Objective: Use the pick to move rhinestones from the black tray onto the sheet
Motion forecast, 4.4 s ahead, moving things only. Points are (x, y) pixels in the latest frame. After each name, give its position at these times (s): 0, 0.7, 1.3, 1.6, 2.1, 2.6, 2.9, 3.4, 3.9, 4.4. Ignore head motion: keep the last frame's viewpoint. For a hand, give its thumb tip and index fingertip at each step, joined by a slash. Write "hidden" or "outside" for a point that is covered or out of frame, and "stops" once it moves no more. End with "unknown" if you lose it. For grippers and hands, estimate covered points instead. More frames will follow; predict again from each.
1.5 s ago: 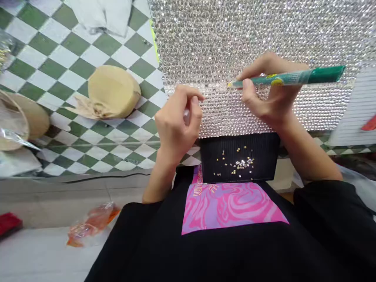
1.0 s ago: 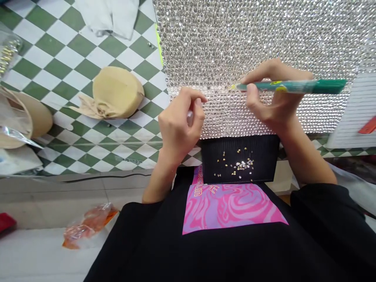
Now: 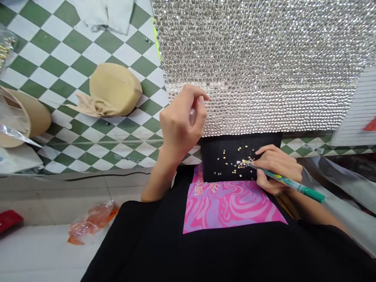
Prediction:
green rhinestone picker pen: (286, 182) (286, 180) (317, 118) (294, 77) (285, 82) (308, 79) (300, 84) (283, 85) (278, 89) (310, 91)
right hand: (255, 166)/(251, 170) (256, 166)/(253, 169) (272, 110)/(265, 113) (246, 81)/(247, 87) (242, 85)/(243, 87) (265, 80)/(257, 77) (258, 83)/(253, 67) (246, 85)/(240, 81) (241, 87)/(237, 85) (264, 84)/(256, 79)

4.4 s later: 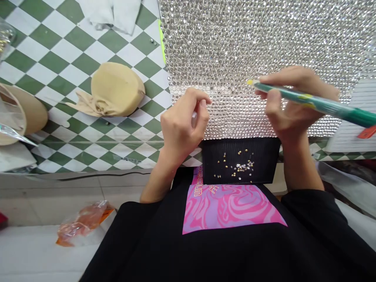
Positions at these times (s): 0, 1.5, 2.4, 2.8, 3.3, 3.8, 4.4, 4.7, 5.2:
green rhinestone picker pen: (311, 101) (260, 177) (279, 93) (288, 93) (290, 95) (274, 172) (277, 188) (273, 186) (274, 186)
right hand: (268, 92)/(260, 86) (240, 164)/(234, 161) (242, 92)/(236, 89) (246, 91)/(242, 89) (250, 92)/(246, 91) (246, 159)/(239, 158) (253, 173)/(246, 175) stops

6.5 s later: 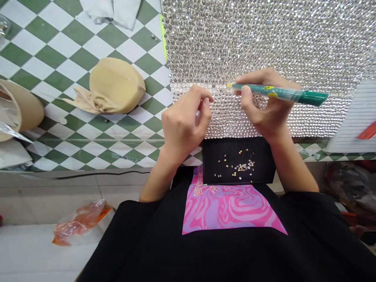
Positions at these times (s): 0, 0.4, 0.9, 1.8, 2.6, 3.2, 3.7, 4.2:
green rhinestone picker pen: (278, 92) (269, 94) (307, 162) (267, 191) (268, 188) (305, 136) (280, 90) (281, 92)
small white glue bottle: (197, 116) (198, 117) (198, 116) (199, 117) (199, 117) (198, 117) (198, 115) (194, 162)
left hand: (204, 100)/(215, 106) (204, 100)/(216, 106) (205, 100)/(215, 107) (206, 100)/(216, 108) (205, 100)/(216, 107) (205, 100)/(215, 108) (204, 99)/(215, 106) (206, 148)/(211, 151)
right hand: (240, 89)/(235, 85) (237, 92)/(232, 89) (263, 146)/(257, 138) (245, 174)/(239, 175) (246, 173)/(240, 176) (262, 127)/(256, 125) (240, 91)/(236, 90) (241, 90)/(237, 88)

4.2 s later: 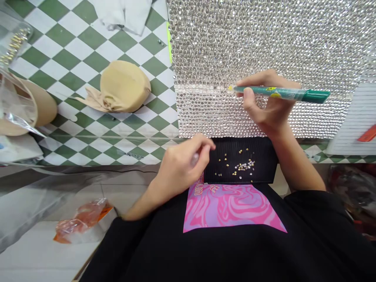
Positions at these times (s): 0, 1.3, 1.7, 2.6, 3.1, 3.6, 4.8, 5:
green rhinestone picker pen: (279, 92) (350, 119) (310, 158) (324, 158) (283, 162) (298, 156) (269, 92) (269, 92)
black grooved tray: (240, 160) (244, 156) (243, 144) (235, 132) (235, 131) (235, 130) stops
small white glue bottle: (194, 159) (186, 172) (180, 166) (179, 156) (179, 156) (180, 156) (179, 158) (162, 156)
left hand: (206, 145)/(211, 149) (207, 172)/(200, 178) (203, 164)/(200, 167) (200, 151)/(195, 157) (199, 148)/(193, 157) (197, 149)/(191, 159) (195, 150)/(184, 148) (180, 146)/(174, 142)
right hand: (241, 91)/(237, 89) (342, 133)/(357, 117) (284, 149)/(298, 141) (313, 146)/(314, 125) (254, 148)/(253, 145) (263, 140)/(262, 139) (235, 90)/(238, 90) (235, 90)/(239, 90)

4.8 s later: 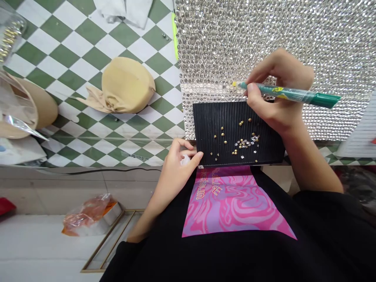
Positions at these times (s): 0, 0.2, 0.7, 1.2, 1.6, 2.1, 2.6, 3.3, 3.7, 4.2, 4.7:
green rhinestone picker pen: (286, 93) (286, 93) (289, 92) (316, 143) (313, 162) (315, 122) (294, 81) (311, 85) (286, 82) (323, 117) (313, 161)
small white glue bottle: (186, 161) (169, 159) hidden hidden hidden hidden hidden hidden hidden hidden hidden
left hand: (202, 152)/(190, 150) (187, 148)/(181, 145) (205, 126)/(215, 108) (204, 125)/(214, 108) stops
right hand: (247, 90)/(252, 90) (248, 91)/(252, 91) (251, 84)/(252, 80) (278, 128)/(277, 120) (270, 147)/(267, 145) (284, 112)/(278, 110) (244, 82)/(244, 88) (259, 82)/(255, 84) (241, 85)/(242, 88) (283, 112)/(281, 102) (273, 146)/(270, 146)

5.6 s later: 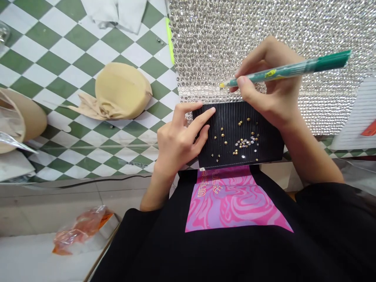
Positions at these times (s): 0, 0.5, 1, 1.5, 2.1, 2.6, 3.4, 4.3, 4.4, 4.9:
green rhinestone picker pen: (286, 71) (281, 74) (314, 150) (307, 157) (295, 71) (266, 78) (266, 76) (315, 147) (317, 152) (317, 154)
right hand: (237, 81)/(240, 80) (233, 80)/(239, 83) (272, 136)/(270, 131) (271, 143)/(268, 141) (238, 79)/(237, 83) (223, 84)/(225, 87) (218, 87)/(227, 88) (270, 136)/(267, 136) (272, 140)/(268, 140) (273, 143)/(270, 144)

